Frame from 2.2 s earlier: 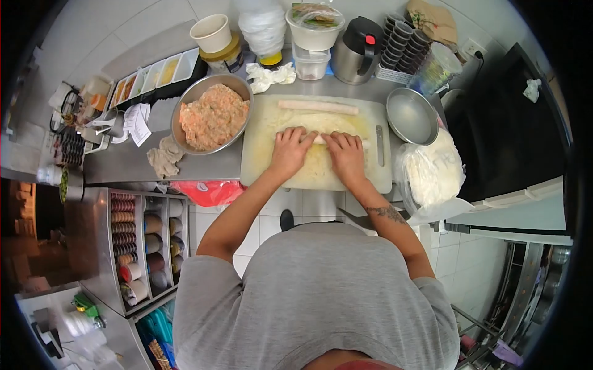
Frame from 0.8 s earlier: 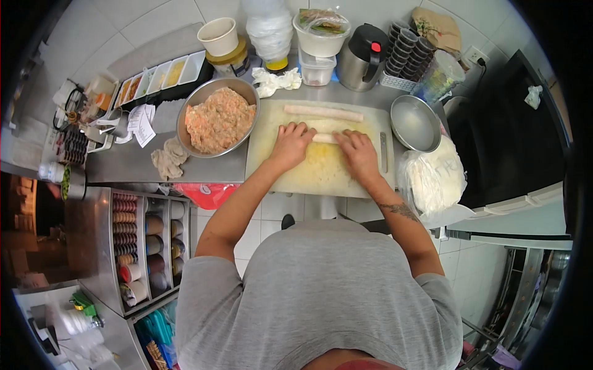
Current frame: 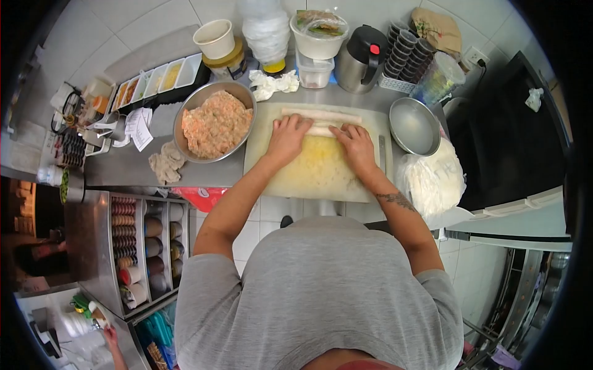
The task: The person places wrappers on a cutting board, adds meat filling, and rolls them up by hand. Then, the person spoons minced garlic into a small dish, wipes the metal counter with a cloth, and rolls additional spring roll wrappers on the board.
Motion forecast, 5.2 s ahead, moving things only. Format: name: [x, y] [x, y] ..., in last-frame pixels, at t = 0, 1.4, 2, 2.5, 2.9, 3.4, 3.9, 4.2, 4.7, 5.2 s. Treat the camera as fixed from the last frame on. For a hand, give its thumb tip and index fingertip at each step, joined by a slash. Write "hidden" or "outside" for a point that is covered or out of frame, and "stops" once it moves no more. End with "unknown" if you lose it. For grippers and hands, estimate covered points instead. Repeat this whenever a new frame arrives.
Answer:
long spring roll: [320, 131] [319, 146] [307, 138] stops
beige cloth: [167, 164] [167, 164] [173, 155] [171, 153] [152, 152] [160, 145] [143, 141] stops
small white sauce dish: hidden hidden hidden hidden hidden [58, 116] [61, 117] [62, 116] [101, 109] [153, 109]
metal spoon: hidden hidden hidden hidden hidden [149, 90] [149, 90] [149, 90] [149, 90] [161, 85]
left hand: [301, 135]/[311, 123] [296, 156]/[297, 145] [182, 163]/[177, 155] [185, 157]/[180, 150] [137, 147]/[140, 134] [62, 115]/[61, 112] [66, 110]/[67, 108] [61, 107]/[63, 106] [100, 123]/[98, 117] [158, 88]/[165, 81]
right hand: [345, 143]/[334, 128] [295, 149]/[300, 142] [291, 153]/[300, 139] [275, 135]/[278, 116] [167, 185]/[156, 169] [174, 155]/[170, 141] [123, 141]/[122, 128] [125, 144]/[124, 133] [122, 105]/[114, 108] [163, 87]/[149, 96]

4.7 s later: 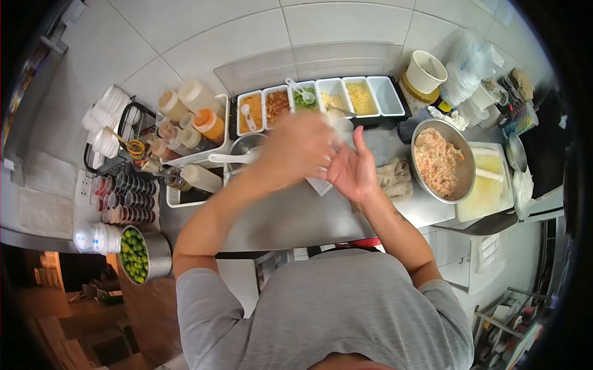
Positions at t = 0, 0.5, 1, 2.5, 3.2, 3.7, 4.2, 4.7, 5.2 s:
small white sauce dish: [337, 128] [396, 143] [390, 124] [360, 95] [362, 97] [358, 97] [368, 115] [293, 240] [187, 313]
metal spoon: [340, 110] [347, 106] [332, 101] [336, 87] [325, 96] [363, 97] hidden hidden hidden
left hand: [325, 153]/[328, 140] [345, 109]/[354, 101] [334, 94]/[331, 95] [334, 76]/[331, 77] [312, 87]/[316, 89] [364, 99]/[366, 95] [352, 114]/[336, 83] [309, 260]/[276, 235] [193, 325]/[173, 325]
right hand: [362, 129]/[325, 129] [414, 118]/[384, 123] [405, 102]/[381, 108] [379, 78]/[357, 83] [379, 79]/[359, 83] [375, 81]/[351, 83] [386, 95]/[361, 98] [286, 219]/[272, 242] [231, 359]/[229, 357]

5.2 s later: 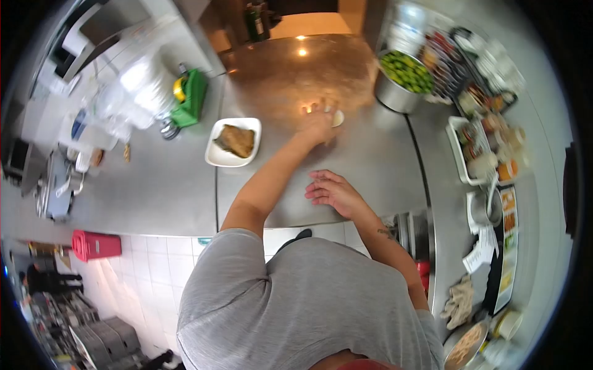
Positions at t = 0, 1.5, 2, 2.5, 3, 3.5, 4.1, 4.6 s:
beige cloth: [459, 302] [459, 302] [459, 302] [459, 302] [459, 302] [460, 304] [440, 311] [457, 312]
small white sauce dish: [335, 117] [313, 90] stops
wooden clothespin: hidden [129, 148] [239, 97] [260, 114] [260, 114] hidden hidden hidden
left hand: [343, 130]/[334, 102] [139, 151]/[134, 145] [232, 92]/[225, 91] [246, 90]/[244, 78] [176, 123]/[164, 112] [315, 221]/[317, 213] [446, 331]/[458, 312] unknown
right hand: [318, 181]/[311, 176] [347, 146]/[355, 139] [443, 265]/[456, 266] [423, 290]/[436, 292] [422, 297]/[435, 300] [454, 306]/[458, 304] [451, 317]/[451, 309] [454, 309]/[463, 310]

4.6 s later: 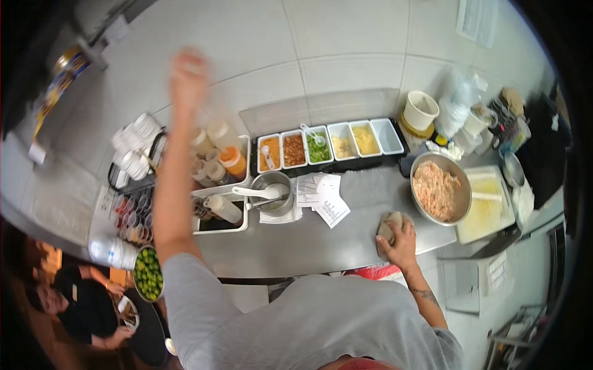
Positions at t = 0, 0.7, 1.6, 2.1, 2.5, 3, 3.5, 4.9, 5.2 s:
long spring roll: [485, 196] [485, 196] [485, 196] [483, 195] [487, 196] [517, 184] [522, 184] stops
white paper order slip: hidden [270, 104] [331, 189] stops
left hand: [203, 63]/[195, 56] [262, 116]/[266, 104] [366, 197]/[355, 172] [477, 201]/[480, 182] [481, 198]/[481, 186] [528, 183]/[531, 171] [523, 183]/[532, 177] [526, 177]/[532, 176] [532, 176]/[533, 174]
right hand: [385, 237]/[390, 221] [384, 233]/[389, 215] [487, 264]/[487, 257] [489, 201]/[493, 184] [479, 202]/[479, 189] [518, 180]/[515, 177] [520, 177]/[521, 182] stops

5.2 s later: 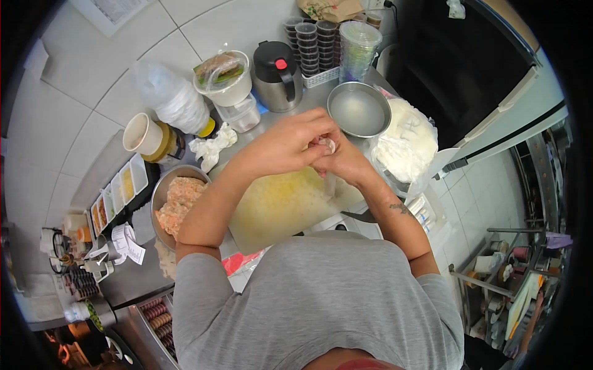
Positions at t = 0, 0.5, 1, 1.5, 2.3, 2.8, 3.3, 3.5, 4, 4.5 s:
long spring roll: [329, 164] [339, 156] [340, 161] [316, 174] [268, 206] [271, 203] [317, 195] [327, 186] [299, 192] [264, 203]
left hand: [326, 147]/[331, 140] [335, 109]/[349, 107] [347, 125]/[349, 126] [291, 153]/[310, 150] [239, 198]/[247, 148] [245, 194]/[248, 144] [330, 130]/[345, 126] [342, 128]/[349, 127] [270, 169]/[287, 161] [274, 209]/[276, 200]
right hand: [306, 154]/[307, 156] [317, 139]/[323, 139] [318, 137]/[328, 150] [296, 150]/[301, 161] [244, 185]/[251, 192] [247, 181]/[252, 187] [289, 179]/[310, 186] [301, 167]/[318, 175] [274, 164]/[278, 171] [278, 122]/[272, 141]

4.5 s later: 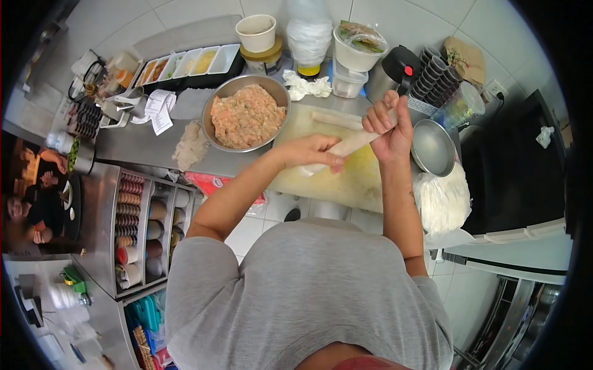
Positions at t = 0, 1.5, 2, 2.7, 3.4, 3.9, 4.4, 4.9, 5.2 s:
long spring roll: [350, 145] [336, 143] [334, 138] [342, 141] [375, 150] [399, 162] [394, 157] [353, 147] [344, 152]
left hand: [343, 160]/[344, 156] [333, 130]/[337, 127] [332, 123]/[342, 118] [310, 136]/[343, 123] [354, 138]/[380, 140] [412, 152]/[420, 162] [401, 115]/[418, 114] [350, 126]/[368, 121] [342, 129]/[347, 123]
right hand: [405, 99]/[392, 107] [314, 138]/[317, 126] [313, 130]/[317, 125] [327, 125]/[329, 132] [364, 130]/[364, 142] [386, 146]/[394, 151] [393, 127]/[392, 144] [341, 132]/[341, 136] [321, 142]/[323, 139]

